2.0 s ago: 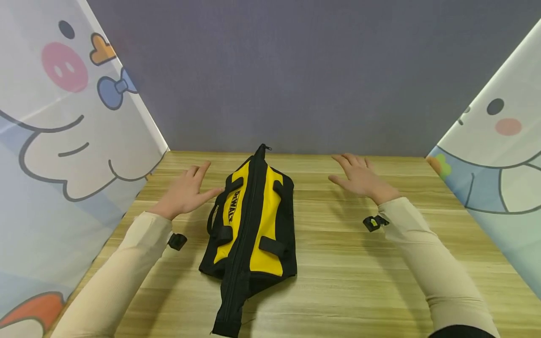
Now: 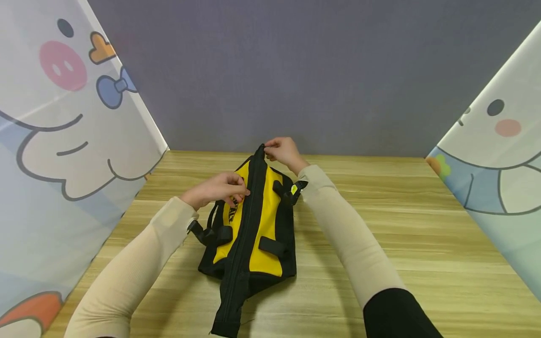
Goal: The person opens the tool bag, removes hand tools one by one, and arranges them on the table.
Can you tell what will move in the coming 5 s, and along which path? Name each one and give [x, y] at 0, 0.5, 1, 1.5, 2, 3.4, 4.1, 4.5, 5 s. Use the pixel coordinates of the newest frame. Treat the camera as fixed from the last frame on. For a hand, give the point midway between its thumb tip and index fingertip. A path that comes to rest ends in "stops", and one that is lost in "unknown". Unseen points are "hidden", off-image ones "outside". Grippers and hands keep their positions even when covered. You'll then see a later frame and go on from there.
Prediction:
left hand: [243, 195] [244, 195] [243, 193] [242, 190] [240, 183] stops
right hand: [262, 146] [266, 144] [262, 146] [260, 147] [258, 151] [256, 171] [254, 178] [252, 184] [247, 202]

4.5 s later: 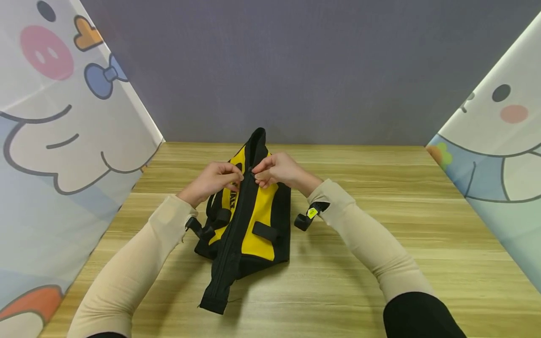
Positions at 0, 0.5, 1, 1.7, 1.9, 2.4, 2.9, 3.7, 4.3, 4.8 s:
left hand: [239, 178] [237, 177] [234, 175] [226, 173] [225, 174] [222, 172] [227, 180] [210, 219] [187, 219] [175, 220]
right hand: [251, 177] [246, 195] [242, 218] [231, 263] [228, 271] [224, 301] [229, 279] [256, 213] [290, 220] [304, 225]

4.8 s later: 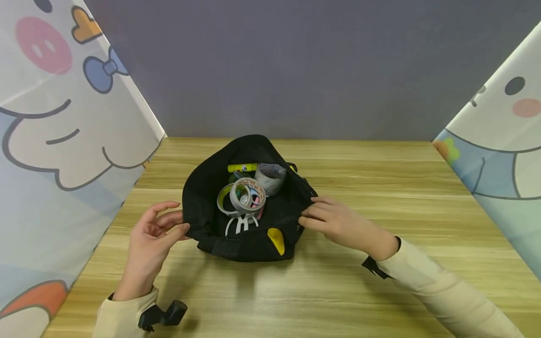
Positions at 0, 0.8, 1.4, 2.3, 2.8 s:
right hand: [309, 223] [298, 218] [282, 199] [232, 133] unknown

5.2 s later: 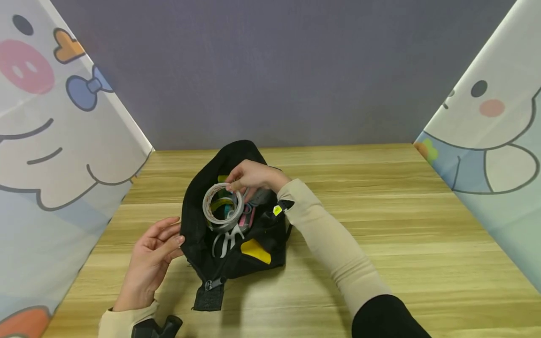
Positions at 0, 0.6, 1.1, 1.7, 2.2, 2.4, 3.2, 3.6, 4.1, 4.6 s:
white tape roll with red-printed core: [223, 204] [227, 190] [247, 171] [278, 159] [302, 153] [308, 154] [308, 167] [308, 171] stops
right hand: [222, 189] [230, 174] [254, 155] [288, 145] [314, 142] [322, 146] [320, 162] [320, 168] [321, 171] [324, 161]

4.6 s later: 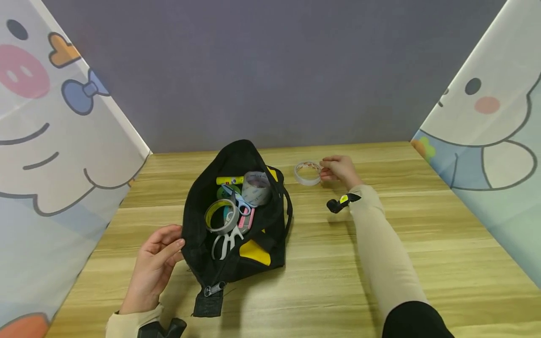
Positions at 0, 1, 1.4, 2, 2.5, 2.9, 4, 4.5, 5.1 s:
white tape roll with yellow core: [221, 217] [221, 217] [221, 217] [221, 217] [223, 217] [223, 218] [227, 199] [244, 176] [277, 157]
right hand: [322, 161] [239, 132] [216, 163] [223, 204] [229, 213] [231, 208] [226, 187] [249, 161] [289, 145]

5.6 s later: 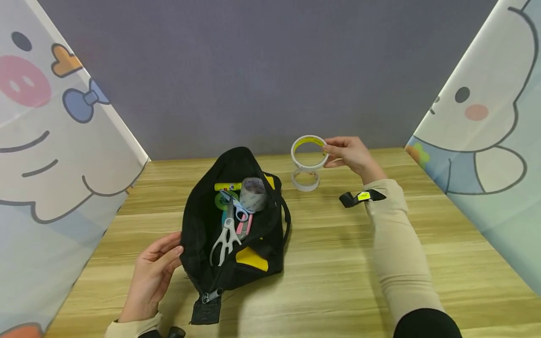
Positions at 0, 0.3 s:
white tape roll with yellow core: [309, 153] [323, 153]
right hand: [324, 144] [338, 146]

